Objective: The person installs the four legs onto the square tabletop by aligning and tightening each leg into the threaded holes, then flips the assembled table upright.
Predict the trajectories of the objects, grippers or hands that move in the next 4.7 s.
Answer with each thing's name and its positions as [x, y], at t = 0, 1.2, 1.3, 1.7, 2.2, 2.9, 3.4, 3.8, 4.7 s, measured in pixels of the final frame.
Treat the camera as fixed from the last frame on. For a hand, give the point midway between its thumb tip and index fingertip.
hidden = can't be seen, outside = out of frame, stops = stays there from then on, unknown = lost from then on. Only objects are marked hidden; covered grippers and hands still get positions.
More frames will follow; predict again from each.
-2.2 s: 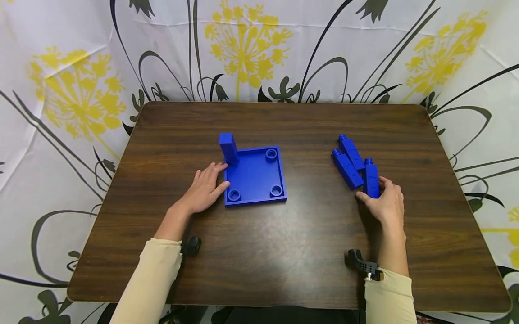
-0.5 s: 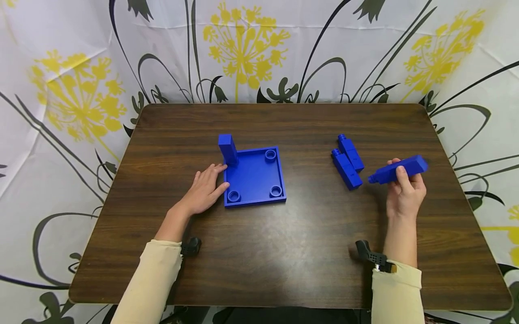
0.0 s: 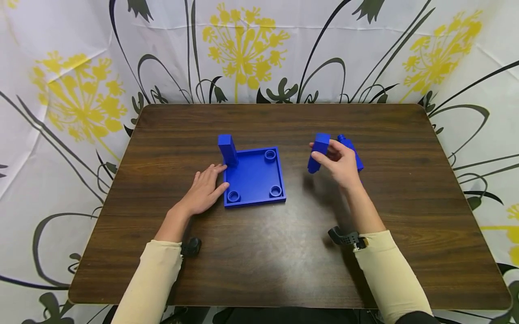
blue plastic table leg: [319, 152] [269, 141] stops
right hand: [304, 148] [255, 139] [256, 139] [257, 137] [255, 140] stops

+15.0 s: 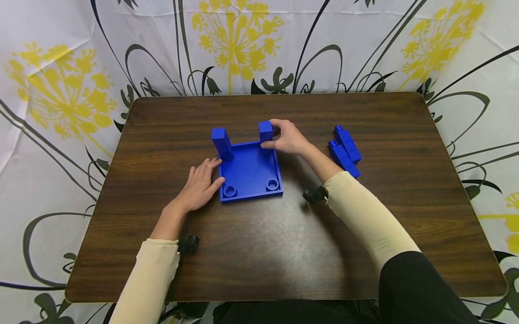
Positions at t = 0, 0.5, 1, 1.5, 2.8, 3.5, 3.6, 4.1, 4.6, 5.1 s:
right hand: [253, 141] [253, 140] [254, 140] [253, 140] [312, 146] [335, 167] [335, 168] [338, 168] [343, 163] [343, 151]

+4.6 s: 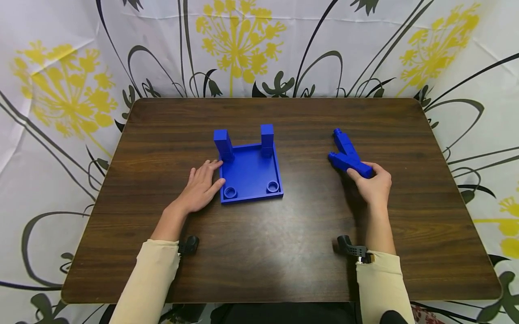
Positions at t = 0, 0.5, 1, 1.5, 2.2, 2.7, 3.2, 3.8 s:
blue plastic table leg: [350, 165] [352, 157] [298, 158] [236, 172] [222, 180] stops
right hand: [343, 166] [344, 154] [288, 152] [224, 167] [208, 181] stops

